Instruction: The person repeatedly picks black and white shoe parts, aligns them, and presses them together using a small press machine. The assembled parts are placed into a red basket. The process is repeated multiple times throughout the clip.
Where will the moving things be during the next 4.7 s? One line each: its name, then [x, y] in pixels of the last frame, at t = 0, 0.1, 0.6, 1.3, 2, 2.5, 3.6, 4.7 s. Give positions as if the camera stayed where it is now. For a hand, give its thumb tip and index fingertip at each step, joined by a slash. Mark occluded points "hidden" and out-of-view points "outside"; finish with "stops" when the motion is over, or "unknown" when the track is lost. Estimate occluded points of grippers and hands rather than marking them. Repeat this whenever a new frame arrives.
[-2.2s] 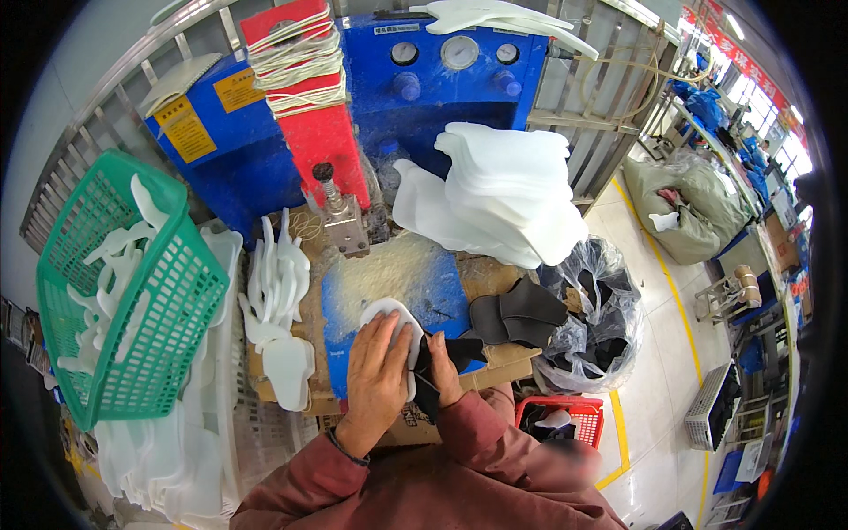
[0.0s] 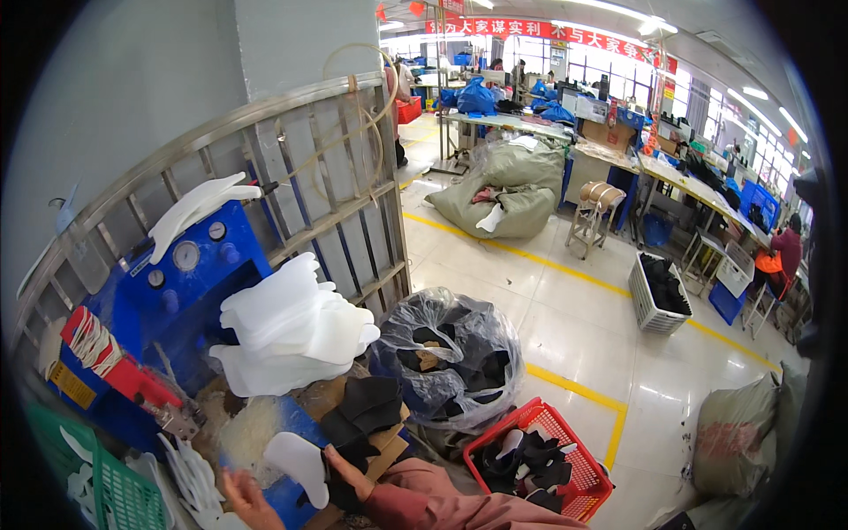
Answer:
black shoe piece with white foam pad: [310, 468] [303, 487] [346, 434] [567, 460] hidden hidden hidden hidden
black fabric shoe piece: [360, 415] [360, 415] [360, 415] [360, 415] [360, 415] [390, 397] [342, 483] [326, 487]
left hand: [247, 478]/[226, 465] [263, 472]/[232, 450] [383, 476]/[341, 434] [471, 504]/[470, 483] [442, 492]/[441, 476] [368, 482]/[336, 455] [285, 497]/[275, 479] [328, 519]/[327, 509]
right hand: [322, 445]/[293, 454] [313, 465]/[293, 466] [367, 440]/[336, 438] [575, 435]/[561, 443] [410, 410]/[390, 397] [384, 415]/[372, 398] [377, 470]/[369, 466] [326, 473]/[299, 486]

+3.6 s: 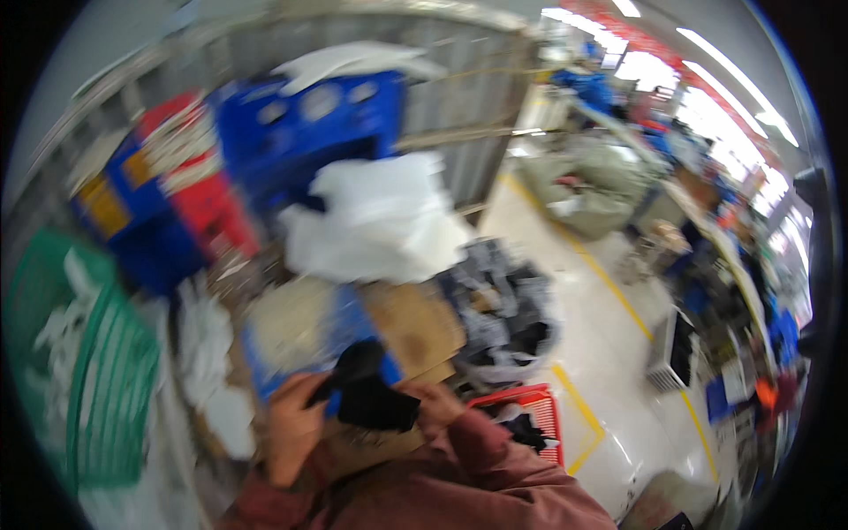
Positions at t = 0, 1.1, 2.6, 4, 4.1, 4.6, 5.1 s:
black fabric shoe piece: [368, 392] [352, 393] [302, 319] [294, 347] [297, 344] [314, 334] [299, 326]
left hand: [317, 392]/[314, 369] [360, 428]/[361, 417] [321, 367]/[324, 347] [326, 411]/[329, 391] [329, 411]/[332, 389] [339, 399]/[344, 376] [323, 386]/[329, 366]
right hand: [407, 391]/[398, 384] [376, 378]/[333, 383] [337, 278]/[291, 283] [326, 308]/[275, 322] [333, 305]/[281, 318] [357, 293]/[304, 299] [342, 283]/[290, 285]

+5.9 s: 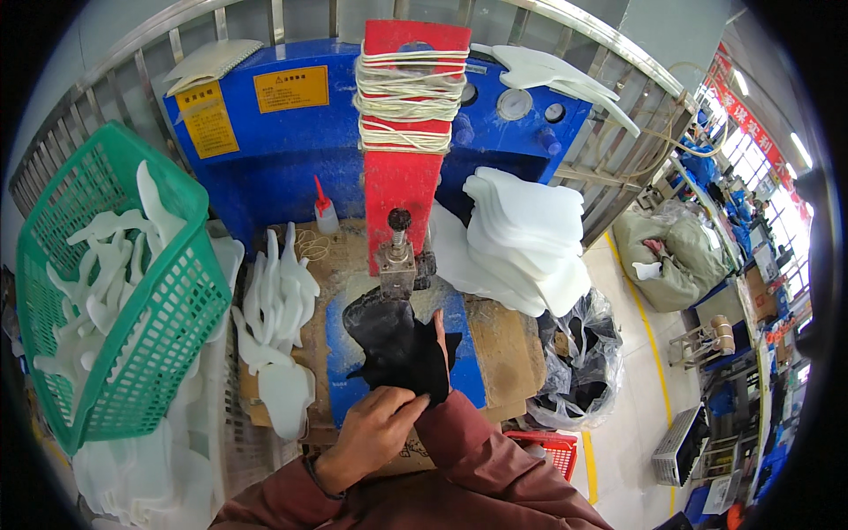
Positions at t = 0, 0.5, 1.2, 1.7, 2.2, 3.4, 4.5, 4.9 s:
black fabric shoe piece: [399, 348] [388, 324] [436, 335] [428, 334] [452, 353] [447, 413] [429, 418] [429, 413]
white foam pad: [286, 395] [286, 395] [286, 395] [295, 395] [294, 396] [435, 422] [406, 424] [412, 411]
left hand: [413, 413]/[427, 397] [397, 387]/[405, 373] [283, 397]/[280, 379] [286, 383]/[284, 364] [287, 375]/[285, 363] [390, 395]/[388, 383] [384, 389]/[381, 377] [396, 406]/[419, 387]
right hand: [439, 307]/[383, 304] [441, 281]/[386, 278] [488, 291]/[435, 278] [470, 286]/[420, 273] [500, 308]/[442, 298] [465, 381]/[408, 381] [447, 393]/[396, 387] [442, 388]/[402, 380]

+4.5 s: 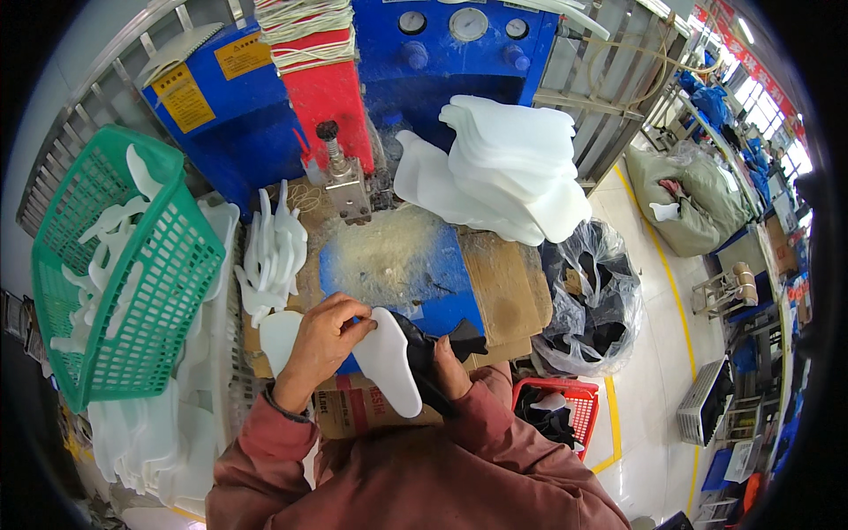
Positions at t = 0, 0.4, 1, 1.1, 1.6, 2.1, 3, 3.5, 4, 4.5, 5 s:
black fabric shoe piece: [423, 358] [423, 352] [431, 341] [429, 338] [450, 339] [443, 351] [479, 355] [490, 372] [468, 357] [465, 358] [450, 376]
white foam pad: [388, 359] [391, 343] [403, 324] [404, 325] [420, 321] [415, 328] [448, 324] [446, 354] [440, 387] [438, 384] [435, 351]
left hand: [370, 326]/[367, 313] [377, 340]/[399, 319] [430, 379]/[441, 354] [428, 382]/[437, 356] [458, 392]/[465, 366] [425, 346]/[427, 316] [432, 348]/[429, 323] [415, 347]/[405, 343] [406, 352]/[406, 341] [399, 355]/[405, 337] [388, 328]/[387, 329]
right hand: [438, 329]/[390, 327] [433, 324]/[396, 319] [449, 319]/[405, 317] [448, 319]/[405, 316] [473, 312]/[415, 307] [457, 320]/[411, 319] [501, 313]/[437, 301] [523, 332]/[445, 319] [495, 373]/[447, 350] [462, 369]/[453, 355] [464, 354]/[461, 345]

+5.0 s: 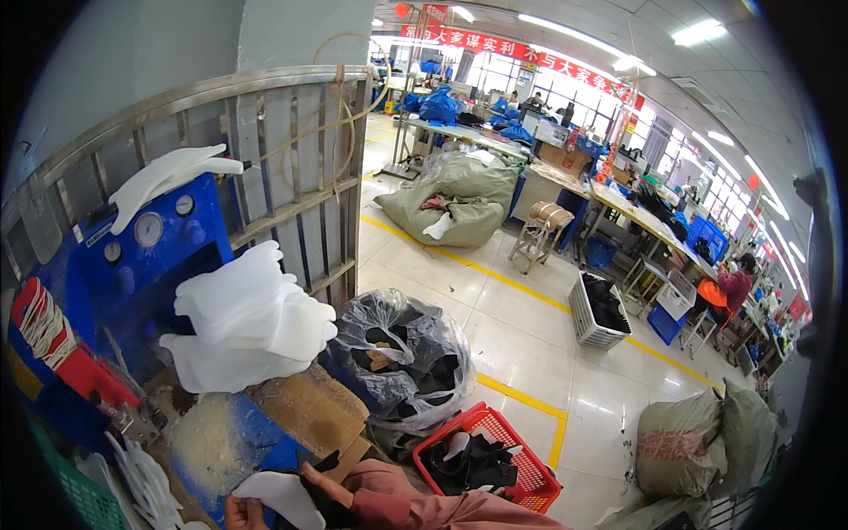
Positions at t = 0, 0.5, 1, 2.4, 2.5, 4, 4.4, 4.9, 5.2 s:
black fabric shoe piece: [326, 503] [317, 501] [323, 471] hidden hidden hidden hidden hidden hidden
white foam pad: [284, 498] [275, 487] [256, 450] hidden hidden hidden hidden hidden hidden
left hand: [251, 498]/[253, 499] [236, 494]/[206, 475] [312, 472]/[279, 463] [396, 496]/[395, 486] [397, 495]/[396, 486] unknown
right hand: [318, 482]/[317, 476] [312, 476]/[302, 470] [284, 460]/[265, 455] [451, 293]/[449, 293] [458, 284]/[453, 285] [424, 343]/[423, 320] [420, 346]/[423, 320] [430, 342]/[429, 331] [440, 327]/[437, 317]

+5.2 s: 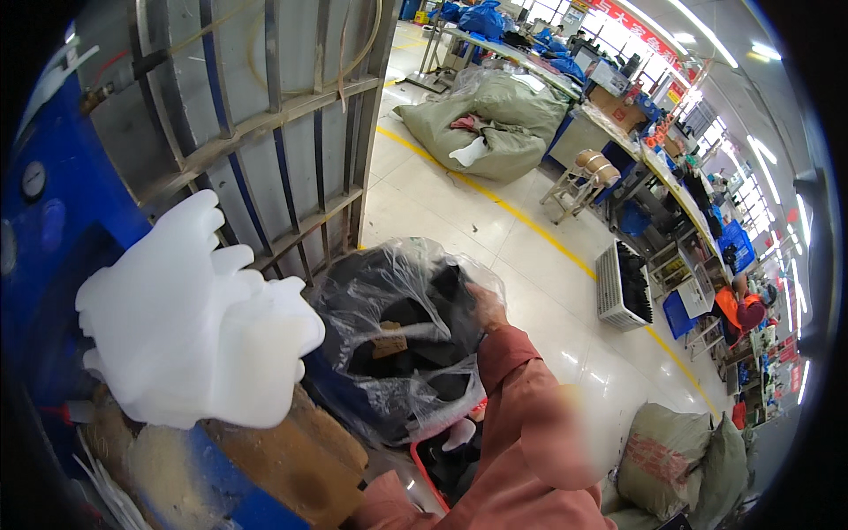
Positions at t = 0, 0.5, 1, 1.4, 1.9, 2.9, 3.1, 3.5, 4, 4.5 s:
stack of black fabric pieces: [453, 299] [405, 438] [281, 466] [275, 493] stops
black fabric shoe piece: hidden hidden hidden [283, 429] outside outside outside outside outside outside
right hand: [467, 300]/[464, 284] [465, 452]/[448, 434] [355, 500]/[304, 488] [315, 433]/[316, 391] outside outside outside outside outside [213, 492]/[167, 502]

